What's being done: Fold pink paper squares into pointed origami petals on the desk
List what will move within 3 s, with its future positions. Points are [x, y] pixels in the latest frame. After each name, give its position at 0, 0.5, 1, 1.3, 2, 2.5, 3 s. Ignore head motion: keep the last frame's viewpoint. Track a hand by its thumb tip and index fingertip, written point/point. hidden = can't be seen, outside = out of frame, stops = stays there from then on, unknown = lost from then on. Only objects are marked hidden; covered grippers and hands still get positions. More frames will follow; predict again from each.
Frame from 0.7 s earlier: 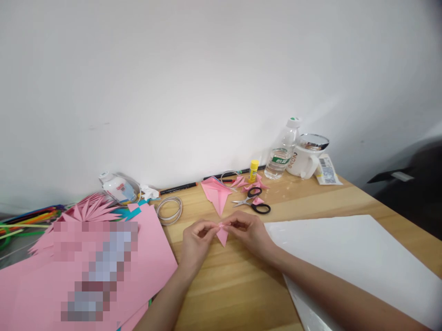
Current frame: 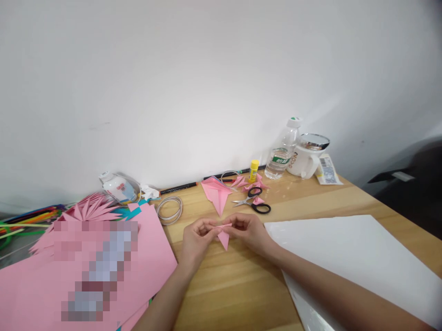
small folded pink paper petal: [224, 236] [224, 239] [221, 236] [222, 242] [223, 243] [220, 235] [223, 224]
left hand: [223, 229]/[218, 225] [224, 229]/[224, 232] [224, 229]/[221, 234] [224, 231]/[220, 238] [226, 233]/[220, 240] [220, 224]/[220, 231] [220, 226]/[220, 223]
right hand: [224, 229]/[222, 228] [223, 231]/[225, 228] [223, 229]/[227, 230] [223, 232]/[229, 234] [221, 233]/[226, 235] [222, 229]/[223, 228] [226, 221]/[226, 227]

